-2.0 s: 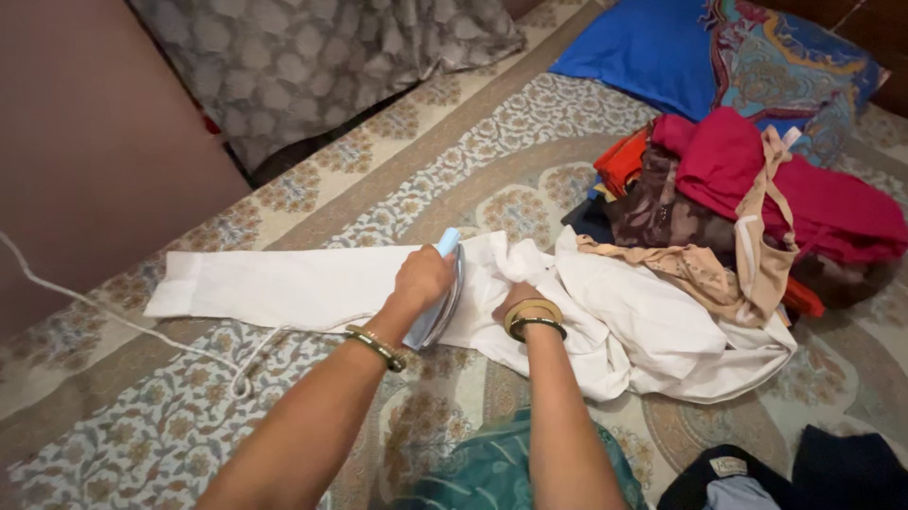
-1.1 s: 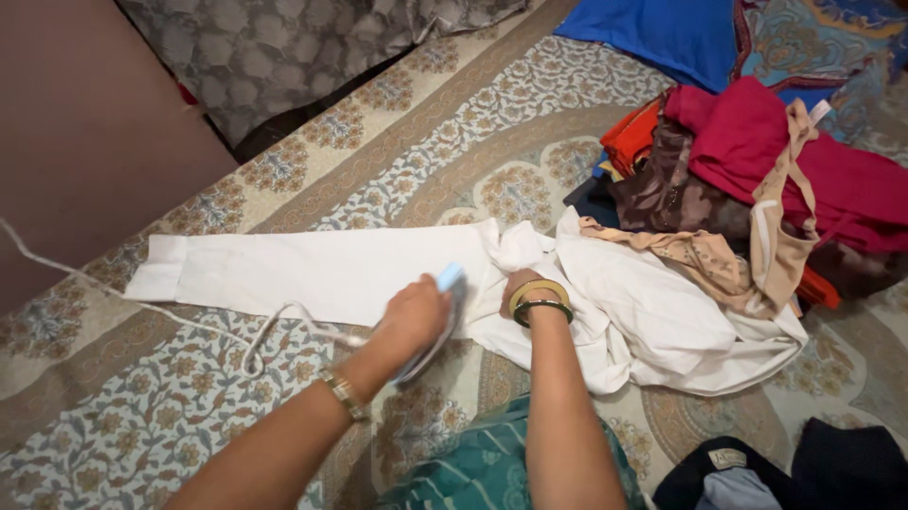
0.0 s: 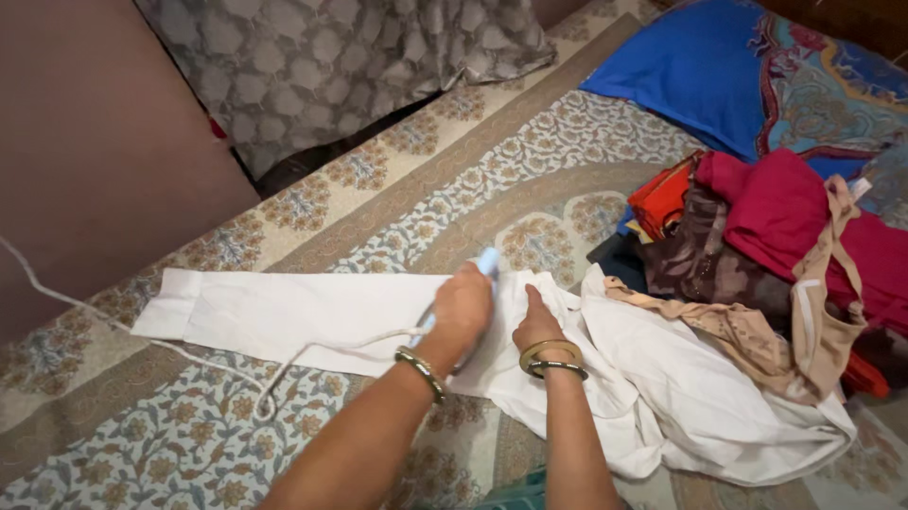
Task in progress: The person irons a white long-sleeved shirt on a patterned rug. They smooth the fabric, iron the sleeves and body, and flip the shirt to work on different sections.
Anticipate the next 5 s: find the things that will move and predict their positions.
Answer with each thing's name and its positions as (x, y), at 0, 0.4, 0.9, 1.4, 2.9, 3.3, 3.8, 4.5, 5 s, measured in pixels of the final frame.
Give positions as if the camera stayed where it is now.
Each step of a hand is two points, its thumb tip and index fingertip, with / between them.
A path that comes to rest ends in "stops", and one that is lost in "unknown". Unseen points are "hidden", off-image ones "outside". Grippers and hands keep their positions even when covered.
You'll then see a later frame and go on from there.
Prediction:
light blue clothes iron: (471, 305) (327, 350) (270, 420) (231, 409) (190, 366) (132, 455) (171, 316) (118, 456) outside
left hand: (485, 279)/(471, 281) (326, 310)/(308, 318) (271, 366)/(251, 380) (239, 361)/(219, 372) (199, 329)/(176, 339) (145, 392)/(124, 408) (171, 281)/(152, 289) (124, 402)/(104, 415) outside
right hand: (527, 327)/(531, 285) (525, 328)/(531, 286) (429, 337)/(436, 299) (451, 328)/(440, 307) (446, 339)/(474, 299) (448, 340)/(474, 301) (451, 340)/(470, 298) (447, 355)/(465, 306) (440, 434)/(435, 366)

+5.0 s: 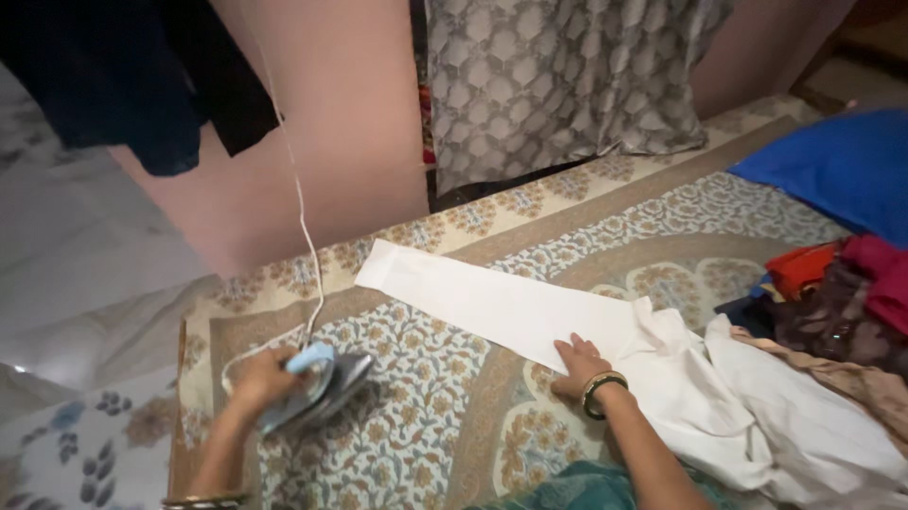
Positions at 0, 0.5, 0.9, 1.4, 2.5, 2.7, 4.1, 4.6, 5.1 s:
light blue clothes iron: (315, 387) (265, 401) (267, 398) (295, 391) stops
white long-sleeved shirt: (660, 368) (677, 379) (667, 382) (642, 409) (564, 381) (554, 345) (791, 200) outside outside
left hand: (302, 381)/(303, 369) (258, 416)/(262, 399) (268, 421)/(269, 411) (391, 483)/(390, 482) (576, 291)/(570, 290) (651, 256)/(643, 238) outside/(765, 55) (540, 136)/(544, 134) outside
right hand: (556, 390)/(560, 343) (591, 390)/(598, 372) (568, 374)/(581, 371) (471, 438)/(468, 430) (604, 344)/(616, 321) (643, 297)/(690, 248) unknown

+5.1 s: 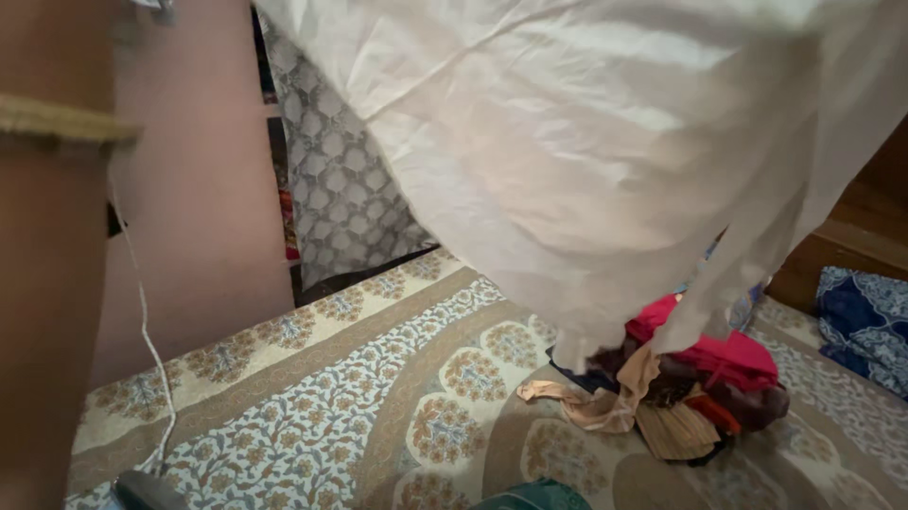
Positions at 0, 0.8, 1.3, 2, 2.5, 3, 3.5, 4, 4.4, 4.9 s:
white long-sleeved shirt: (596, 149) (526, 452) (513, 456) (536, 442) (535, 438) (573, 508) (573, 486) (581, 490) (574, 493) (582, 493)
left hand: (282, 126)/(287, 125) outside outside outside outside outside (398, 505)/(394, 504) (421, 487)/(423, 493) (404, 502)/(425, 490) outside
right hand: outside outside outside (533, 368)/(550, 346) (618, 337)/(617, 344) outside (510, 503)/(521, 497) (519, 495)/(522, 487) (478, 471)/(473, 458) (484, 483)/(495, 477)

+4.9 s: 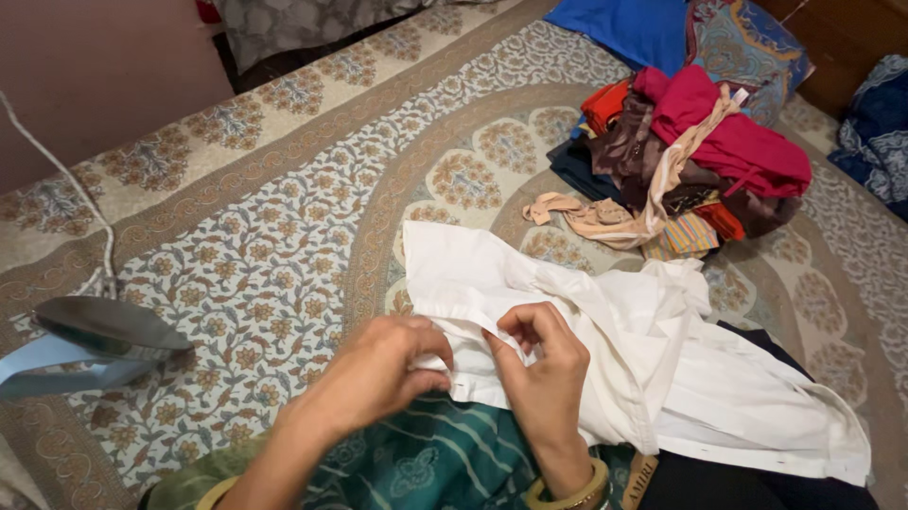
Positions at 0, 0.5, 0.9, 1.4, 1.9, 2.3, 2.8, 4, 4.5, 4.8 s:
left hand: (444, 388)/(444, 368) (437, 361)/(447, 342) (452, 335)/(450, 343) (448, 330)/(454, 340) (411, 313)/(424, 310) (403, 316)/(421, 321) (433, 341)/(427, 337) (447, 335)/(445, 323) stops
right hand: (492, 332)/(507, 326) (482, 345)/(484, 332) (484, 325)/(493, 319) (491, 326)/(492, 316) (475, 325)/(476, 316) (485, 317)/(487, 308) (474, 328)/(475, 318) (471, 338)/(471, 326) (474, 344)/(470, 334) (468, 352)/(469, 332)

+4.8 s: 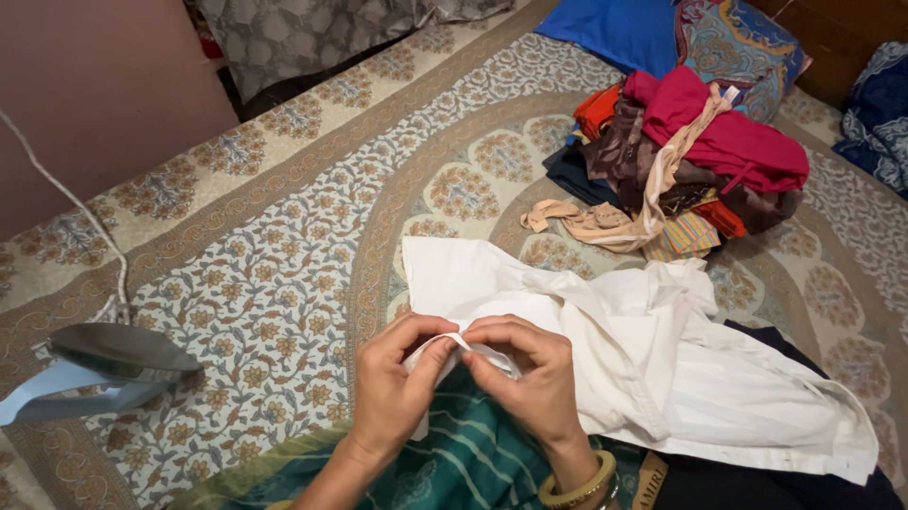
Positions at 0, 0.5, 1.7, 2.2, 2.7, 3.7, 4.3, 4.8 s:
left hand: (448, 339)/(448, 330) (451, 346)/(451, 345) (452, 349)/(446, 347) (458, 361)/(452, 359) (466, 362)/(459, 367) (459, 341)/(457, 352) (463, 369)/(469, 359) (461, 363)/(455, 361)
right hand: (468, 358)/(467, 339) (474, 356)/(469, 345) (471, 361)/(465, 352) (476, 374)/(473, 369) (481, 381)/(481, 373) (473, 366)/(472, 351) (483, 375)/(483, 366) (472, 367)/(477, 357)

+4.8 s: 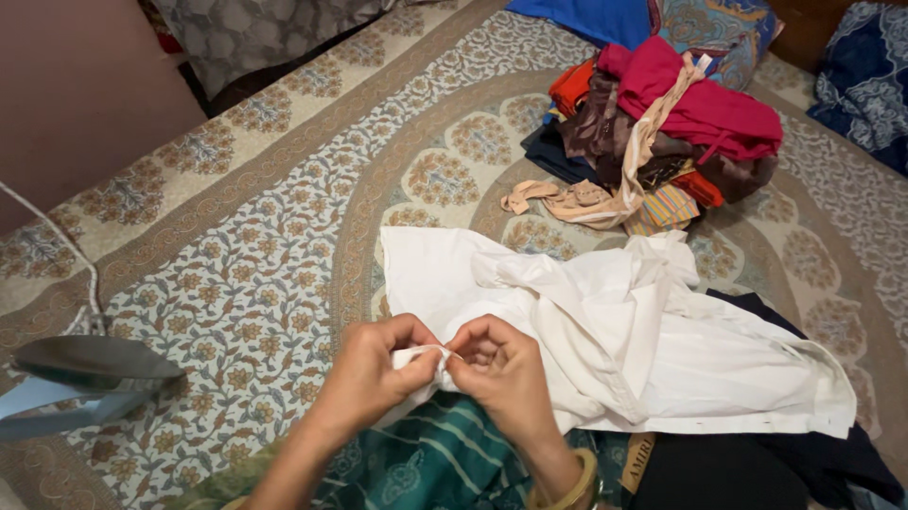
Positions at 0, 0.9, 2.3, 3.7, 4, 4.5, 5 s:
white long-sleeved shirt: (593, 337) (577, 334) (608, 289) (437, 219) (423, 223) stops
left hand: (436, 356)/(430, 354) (418, 361)/(416, 368) (679, 123)/(685, 109) (392, 189)/(376, 171) (351, 246)/(350, 254) (366, 171)/(362, 168) (353, 176)/(349, 170)
right hand: (448, 359)/(452, 348) (448, 370)/(453, 341) (790, 362)/(805, 361) (498, 136)/(501, 127) (465, 149)/(474, 140) (456, 183)/(464, 173) (456, 165)/(454, 156)

